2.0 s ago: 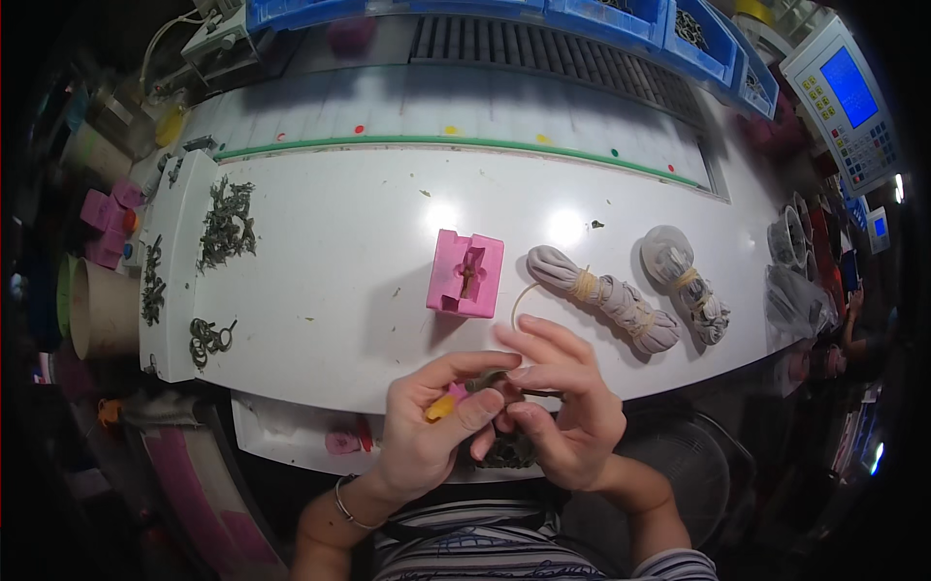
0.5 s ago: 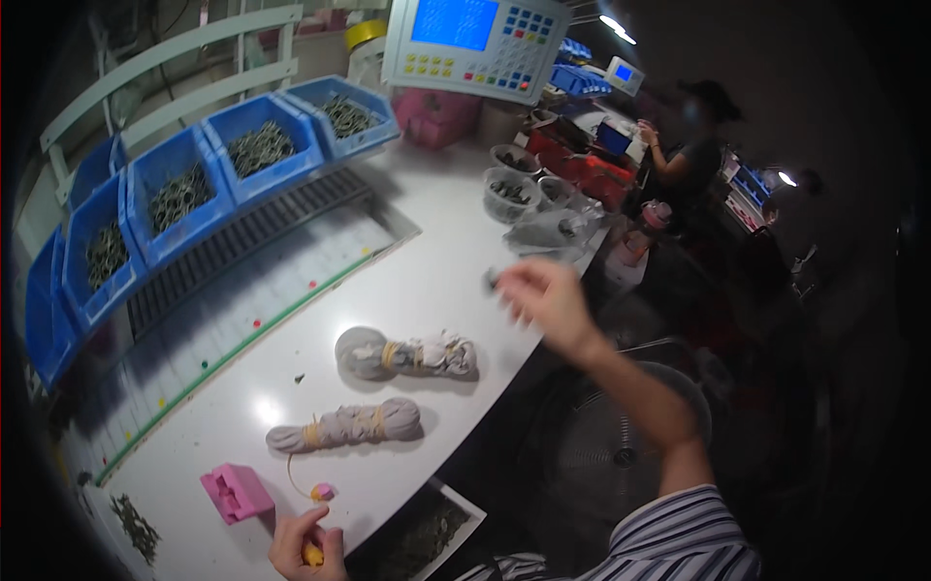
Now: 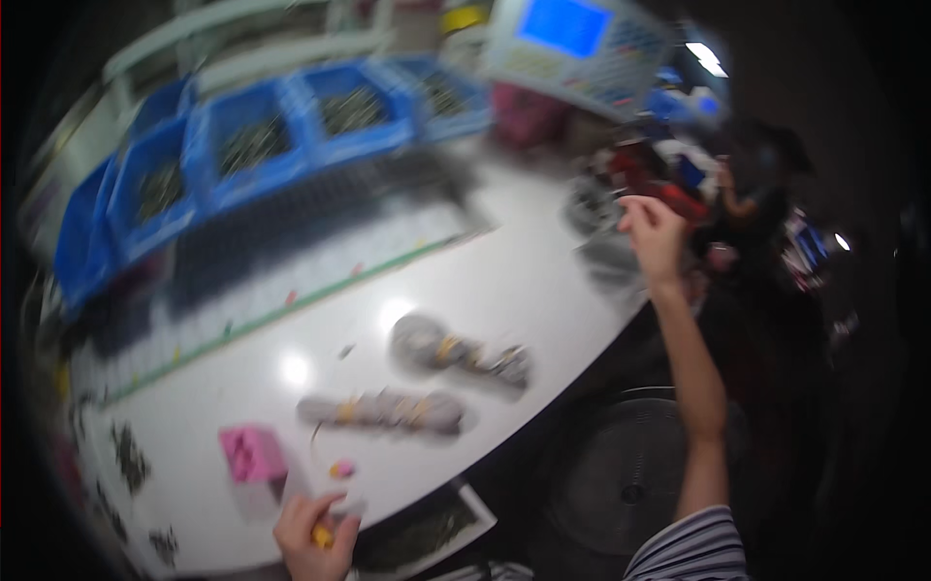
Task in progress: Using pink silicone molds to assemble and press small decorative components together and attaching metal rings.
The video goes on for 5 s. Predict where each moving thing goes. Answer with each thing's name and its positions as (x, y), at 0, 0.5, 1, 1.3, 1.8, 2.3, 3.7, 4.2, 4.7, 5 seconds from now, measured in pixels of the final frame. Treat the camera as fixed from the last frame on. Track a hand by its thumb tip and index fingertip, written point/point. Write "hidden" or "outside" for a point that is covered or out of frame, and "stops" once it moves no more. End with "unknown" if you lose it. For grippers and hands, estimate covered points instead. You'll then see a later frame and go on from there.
pink block mold with yellow cavity: (253, 453) (253, 453) (253, 453) (253, 453) (253, 453) (253, 453) (278, 448) (295, 461) (305, 459) (293, 459)
larger yellow and pink mold insert: (321, 536) (307, 505) (333, 501) (323, 495) (422, 357) hidden hidden (357, 464) stops
smaller yellow and pink mold insert: (342, 469) (349, 474) (350, 494) (339, 480) (416, 385) (428, 339) (440, 331) (404, 409) (370, 484) (370, 484)
left hand: (344, 516)/(339, 497) (314, 514)/(305, 488) (333, 515)/(326, 496) (335, 506)/(326, 485) (342, 469)/(348, 457) (256, 491)/(229, 472) (261, 449)/(258, 423) (264, 450)/(257, 414) (338, 491)/(270, 428) (338, 494)/(258, 425)
right hand: (630, 202)/(621, 201) (359, 482)/(354, 464) (358, 499)/(358, 488) (353, 483)/(336, 467) (403, 394)/(438, 328) (431, 352)/(429, 306) (448, 342)/(431, 309) (335, 485)/(300, 439) (287, 402)/(296, 403) (479, 341)/(445, 293)

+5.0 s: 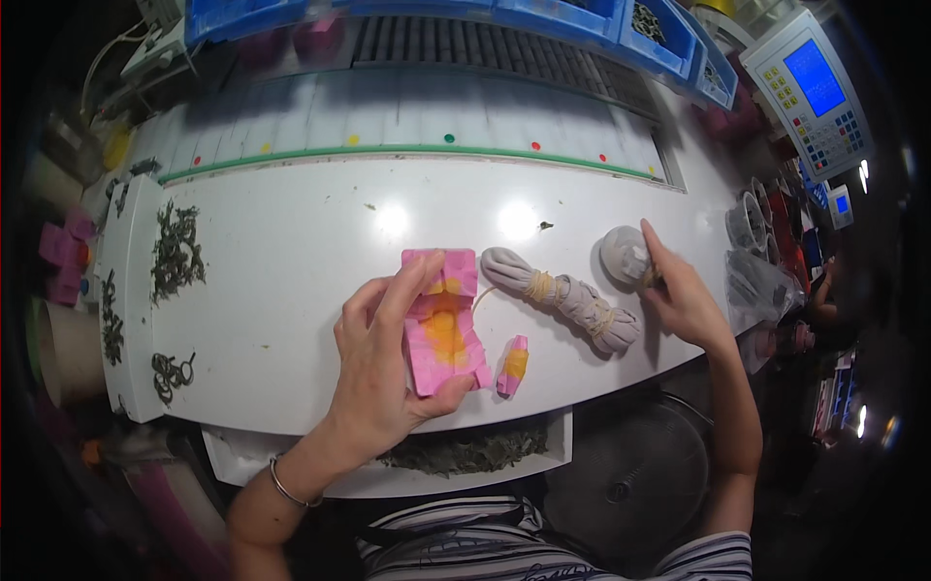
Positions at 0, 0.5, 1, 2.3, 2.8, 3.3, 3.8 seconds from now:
pink block mold with yellow cavity: (442, 322) (442, 325) (441, 321) (429, 338) (421, 330) (430, 334) (374, 334)
gray round-headed powder pouch: (640, 264) (481, 311) (499, 284) (655, 308) stops
left hand: (472, 381)/(428, 267) (469, 373)/(430, 255) (468, 373)/(418, 254) (433, 378)/(421, 291) (461, 380)/(429, 273) (408, 355)/(407, 300) (335, 284)/(398, 301)
right hand: (654, 278)/(653, 220) (513, 350)/(459, 314) (556, 327)/(489, 263) (460, 378)/(457, 268) (441, 357)/(436, 270) (454, 376)/(431, 300) (408, 346)/(402, 259)

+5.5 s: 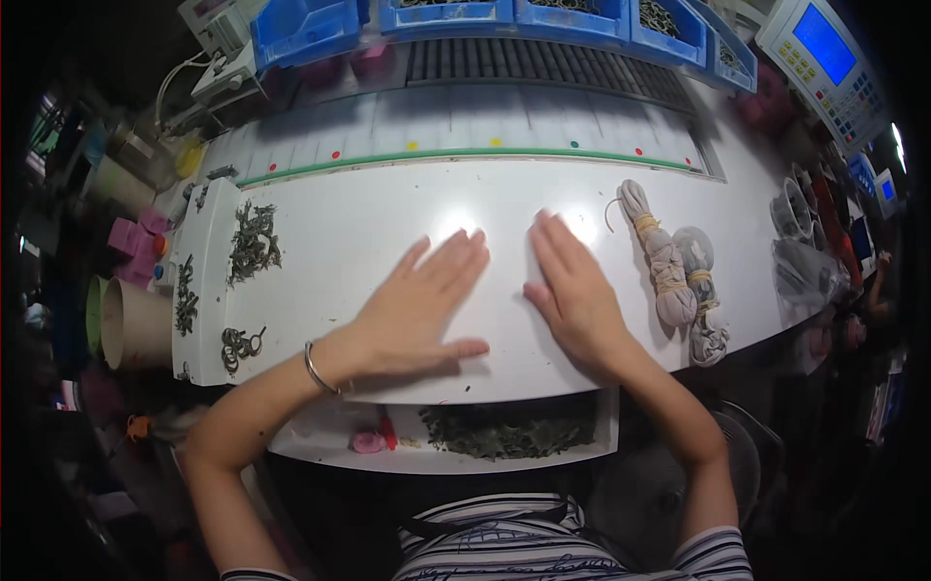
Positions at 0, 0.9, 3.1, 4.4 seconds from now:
right hand: (542, 284)/(547, 231) (546, 423)/(534, 420) (482, 492)/(478, 485) (419, 486)/(392, 464)

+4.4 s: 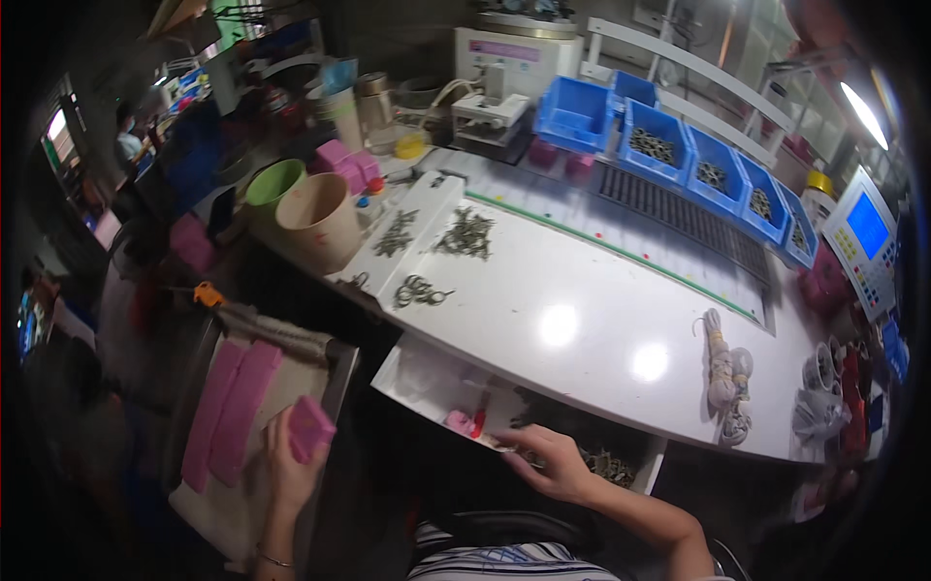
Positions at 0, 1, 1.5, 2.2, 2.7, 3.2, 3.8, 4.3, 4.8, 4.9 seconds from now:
pink mold with blue cavity: (310, 428) (619, 335) (616, 349) (632, 327) (633, 330) (632, 326) (623, 347) (618, 356) (616, 363) (613, 364)
dark wax casting with long stem: hidden hidden (624, 335) (635, 333) (635, 338) (639, 343) (638, 353) (632, 359) stops
left hand: (333, 446)/(295, 408) (602, 309)/(617, 336) (602, 291)/(628, 314) (632, 290)/(635, 317) (619, 290)/(638, 319) (625, 303)/(635, 319) (626, 307)/(639, 330) (607, 312)/(633, 336) stops
right hand: (503, 459)/(497, 430) (595, 373)/(643, 323) (655, 304)/(650, 305) (631, 354)/(642, 327) (630, 355)/(645, 339) (636, 360)/(645, 343) (627, 360)/(637, 343) (622, 364)/(631, 345) stops

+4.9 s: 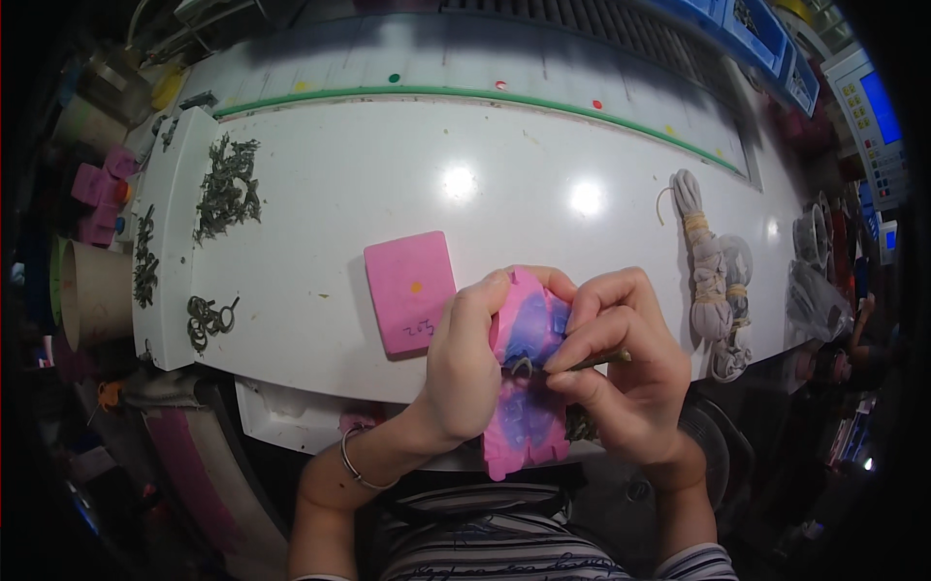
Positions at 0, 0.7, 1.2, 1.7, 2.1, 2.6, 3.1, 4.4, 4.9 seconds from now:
pink mold with blue cavity: (527, 373) (531, 375) (515, 416) (551, 421) (541, 408) (532, 395) (530, 428) (291, 413) (491, 438)
dark wax casting with long stem: (560, 365) (577, 361) (639, 339) (618, 373) (610, 359) (589, 372) (567, 387) hidden hidden
left hand: (493, 269)/(570, 295) (507, 265)/(574, 300) (545, 323)/(563, 313) (576, 383)/(585, 361) (568, 373)/(579, 351) (564, 373)/(568, 346) (555, 399)/(557, 375) (217, 362)/(258, 350) (329, 516)/(476, 231)
right hand: (548, 379)/(559, 360) (561, 377)/(566, 361) (626, 359)/(636, 337) (609, 386)/(620, 363) (600, 374)/(608, 351) (603, 382)/(616, 360) (587, 401)/(600, 386) (173, 225)/(162, 212) (514, 291)/(478, 351)

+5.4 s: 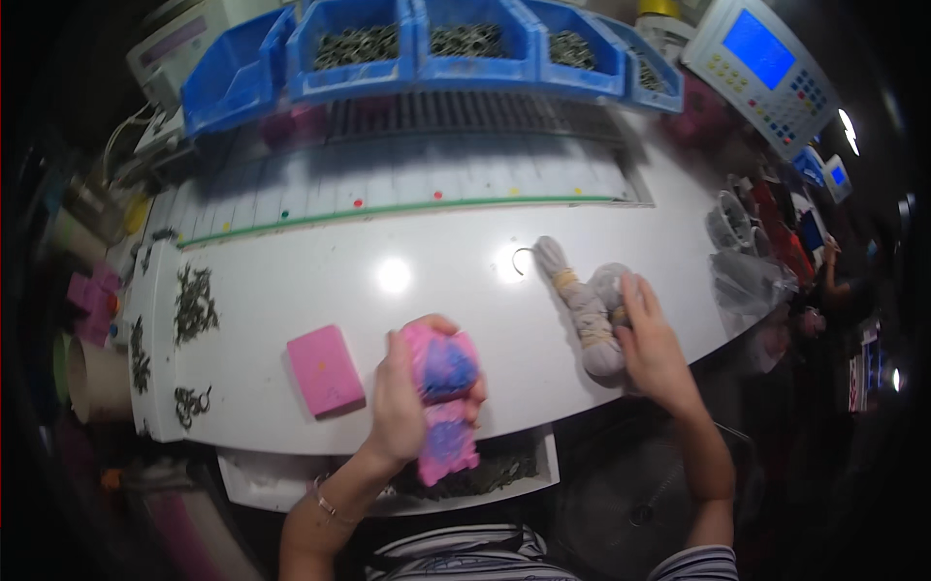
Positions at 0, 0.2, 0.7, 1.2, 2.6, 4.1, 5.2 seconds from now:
gray round-headed powder pouch: (620, 308) (629, 305) (536, 365) (467, 390) (465, 356) (497, 359) (497, 359)
pink mold with blue cavity: (445, 398) (458, 388) (415, 394) (416, 413) (394, 384) (412, 394) (449, 330)
left hand: (390, 325)/(452, 335) (401, 318)/(465, 326) (362, 343)/(428, 327) (352, 345)/(414, 325) (368, 350)/(390, 299) (328, 430)/(430, 364) (412, 314)/(474, 317)
right hand: (620, 327)/(629, 275) (632, 334)/(636, 270) (562, 417)/(553, 335) (512, 432)/(476, 367) (473, 411)/(455, 344) (446, 412)/(457, 382) (653, 199)/(673, 165)

